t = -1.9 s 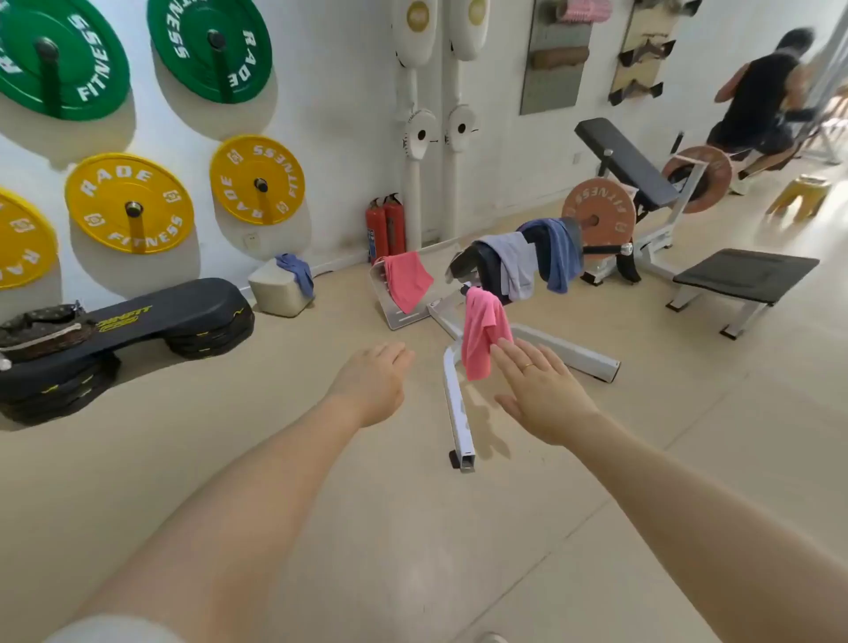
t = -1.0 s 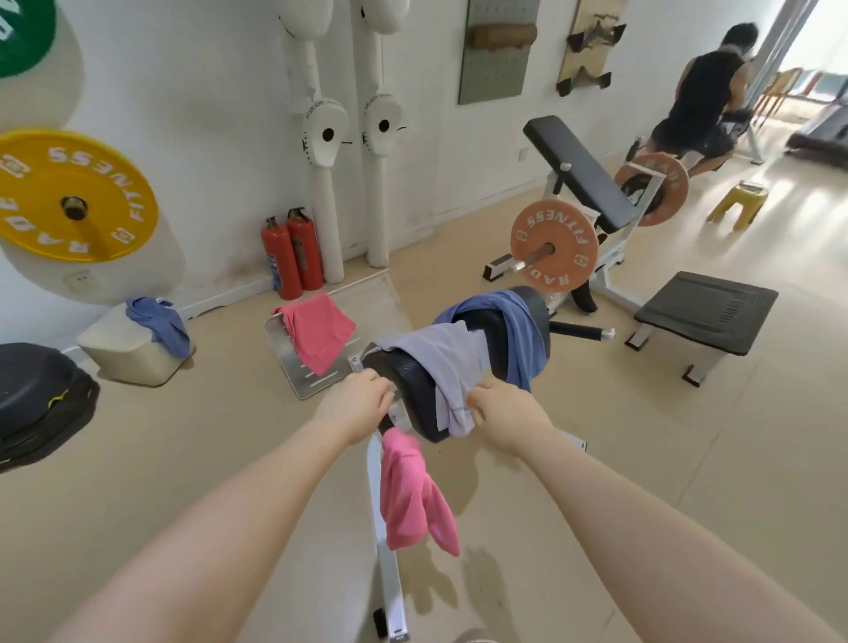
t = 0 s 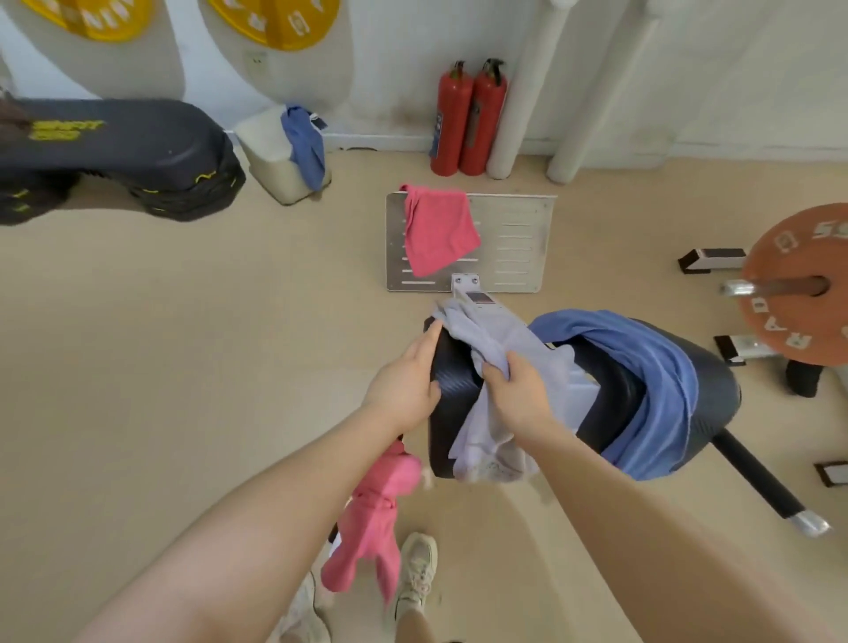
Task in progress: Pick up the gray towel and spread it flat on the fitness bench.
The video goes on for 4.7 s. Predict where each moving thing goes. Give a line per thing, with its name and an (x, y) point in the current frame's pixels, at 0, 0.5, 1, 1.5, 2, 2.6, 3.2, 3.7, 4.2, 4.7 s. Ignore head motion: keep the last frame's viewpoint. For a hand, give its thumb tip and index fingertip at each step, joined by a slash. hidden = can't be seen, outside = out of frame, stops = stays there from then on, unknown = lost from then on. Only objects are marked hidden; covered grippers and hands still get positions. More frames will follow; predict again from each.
gray towel: (510, 378) (166, 293) outside outside outside outside (47, 95) (140, 164) (137, 146) (109, 152)
left hand: (433, 375)/(435, 314) (5, 210)/(59, 179) outside outside outside outside outside (72, 107)/(73, 110) (60, 129)/(59, 126) (16, 77)/(25, 73)
right hand: (489, 358)/(490, 373) (58, 178)/(21, 202) outside outside outside outside (52, 33)/(59, 41) (145, 95)/(149, 100) (59, 110)/(67, 119) (61, 88)/(61, 90)

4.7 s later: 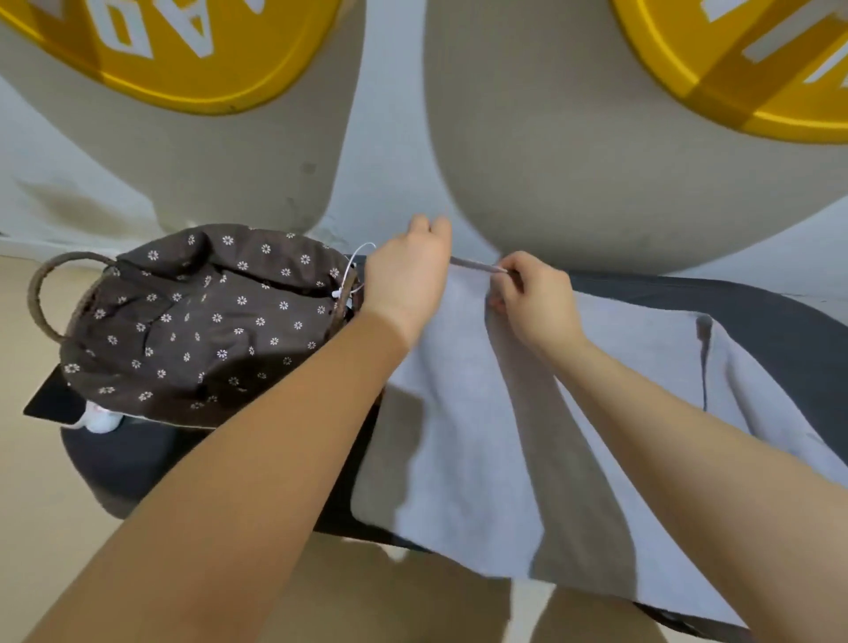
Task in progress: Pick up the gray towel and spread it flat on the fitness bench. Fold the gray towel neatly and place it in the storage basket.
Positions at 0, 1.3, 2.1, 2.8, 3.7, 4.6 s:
gray towel: (556, 444) (628, 398) (631, 388) (667, 401) (675, 416) (602, 456)
left hand: (411, 250)/(428, 232) (742, 405)/(738, 388) (815, 413)/(777, 354) outside/(837, 422) (394, 430)/(363, 413) (382, 465)/(366, 441)
right hand: (504, 274)/(495, 276) (734, 450)/(758, 423) outside outside (530, 479)/(534, 478) (645, 518)/(626, 498)

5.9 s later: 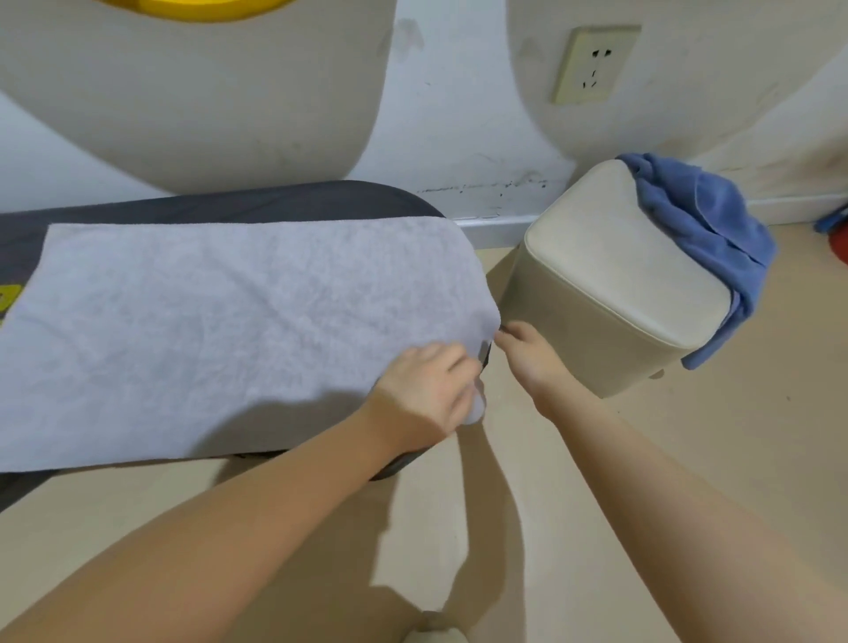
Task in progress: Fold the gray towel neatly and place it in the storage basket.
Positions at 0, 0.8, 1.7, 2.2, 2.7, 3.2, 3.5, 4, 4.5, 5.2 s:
gray towel: (252, 338) (254, 322) (213, 316) (142, 350) (94, 351) (96, 352) (102, 361) (94, 360) (170, 363) (173, 295)
left hand: (470, 390)/(465, 381) (470, 374)/(465, 374) (413, 318)/(375, 345) (121, 362)/(91, 330) outside outside outside outside (75, 240)/(84, 207) (42, 190)/(41, 163)
right hand: (494, 331)/(495, 326) (474, 283)/(478, 295) (420, 237)/(407, 182) (202, 238)/(170, 223) (63, 188)/(62, 191) (63, 209)/(77, 216) (63, 220)/(79, 227) (41, 228)/(76, 215) (259, 221)/(287, 224) (264, 161)/(282, 162)

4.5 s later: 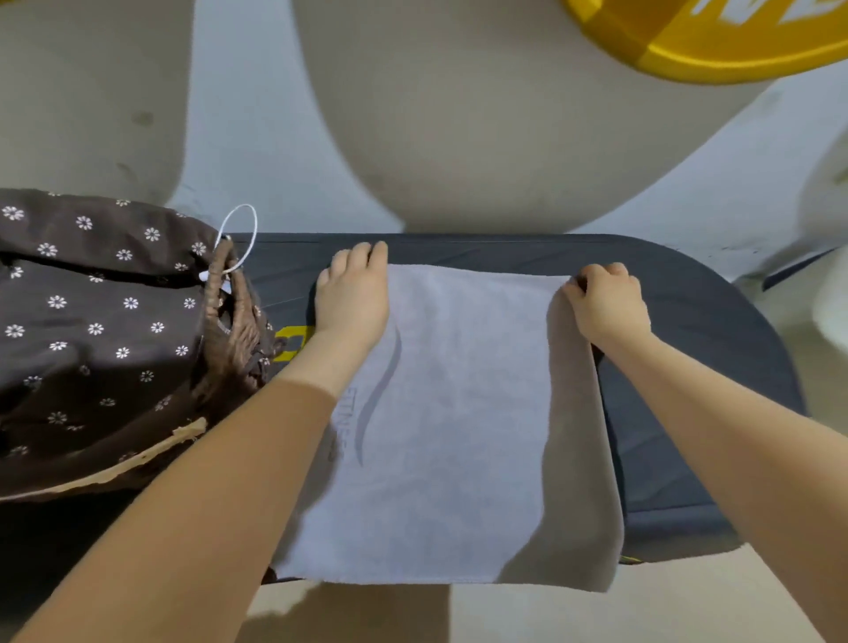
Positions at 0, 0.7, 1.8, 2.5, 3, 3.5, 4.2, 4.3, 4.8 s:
gray towel: (457, 424) (468, 349) (492, 361) (494, 360) (497, 366) (497, 366) (504, 357) (507, 360) (561, 447)
left hand: (369, 277)/(374, 239) (351, 220)/(347, 188) (366, 423)/(329, 466) (320, 436)/(313, 447) (396, 475)/(398, 457) (407, 468)/(395, 460) (401, 460)/(390, 441) (397, 463)/(390, 448) (450, 539)/(423, 485)
right hand: (571, 278)/(581, 281) (608, 219)/(600, 217) (626, 453)/(620, 432) (624, 461)/(600, 446) (632, 471)/(598, 451) (635, 475)/(629, 476) (645, 434)/(638, 420) (647, 430)/(643, 429) (689, 470)/(697, 488)

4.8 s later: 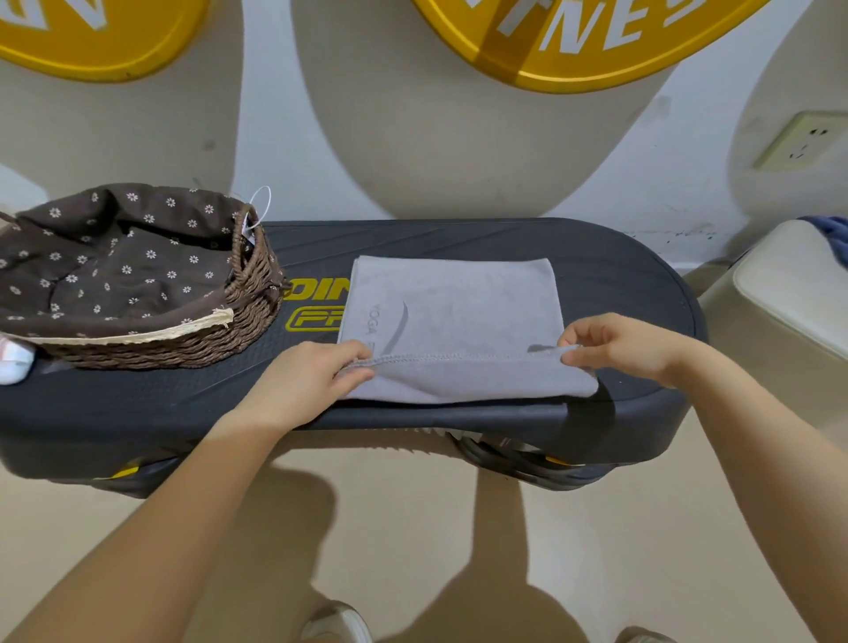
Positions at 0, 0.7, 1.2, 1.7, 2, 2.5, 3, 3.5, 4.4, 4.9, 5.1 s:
gray towel: (457, 331) (453, 319) (459, 316) (456, 309) (458, 310) (462, 310) (451, 305) (420, 297) (414, 304) (451, 298) (455, 299)
left hand: (369, 372)/(366, 359) (367, 271)/(363, 274) (368, 253)/(360, 257) (370, 266)/(363, 232) (431, 300)/(425, 260) (442, 314)/(401, 262) (523, 336)/(509, 276) (434, 275)/(446, 255) (371, 294)/(344, 313) (456, 277)/(442, 239) (482, 296)/(471, 262)
right hand: (559, 357)/(561, 367) (548, 267)/(550, 288) (541, 269)/(547, 274) (554, 263)/(568, 249) (438, 298)/(449, 267) (538, 303)/(562, 281) (529, 304)/(534, 311) (426, 305)/(445, 276) (411, 315)/(422, 276) (457, 291)/(434, 281) (476, 257)/(467, 273)

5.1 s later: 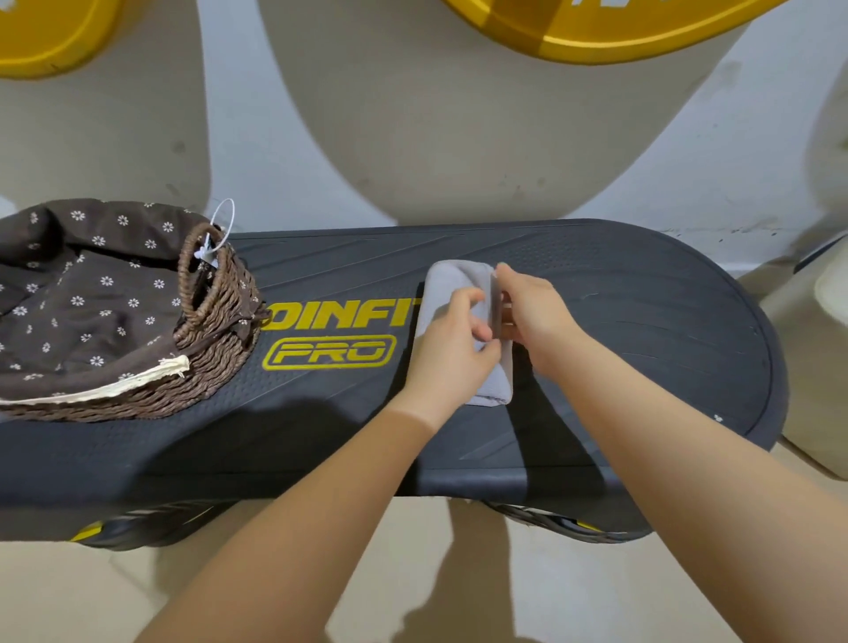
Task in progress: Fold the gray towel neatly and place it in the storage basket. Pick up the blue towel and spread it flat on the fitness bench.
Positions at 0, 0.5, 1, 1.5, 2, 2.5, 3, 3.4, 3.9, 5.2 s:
gray towel: (464, 331) (465, 331) (476, 326) (434, 311) (9, 311) outside outside outside outside hidden
left hand: (498, 330)/(483, 285) (521, 390)/(468, 297) (497, 401)/(468, 311) (408, 304)/(377, 280) (52, 270)/(22, 218) outside (4, 341)/outside outside (72, 349)/(88, 347) unknown
right hand: (490, 278)/(479, 299) (501, 287)/(503, 284) (499, 316)/(462, 282) (469, 283)/(463, 312) (132, 163)/(160, 104) outside (58, 274)/(67, 252) (23, 261)/(39, 232) (114, 321)/(43, 289) unknown

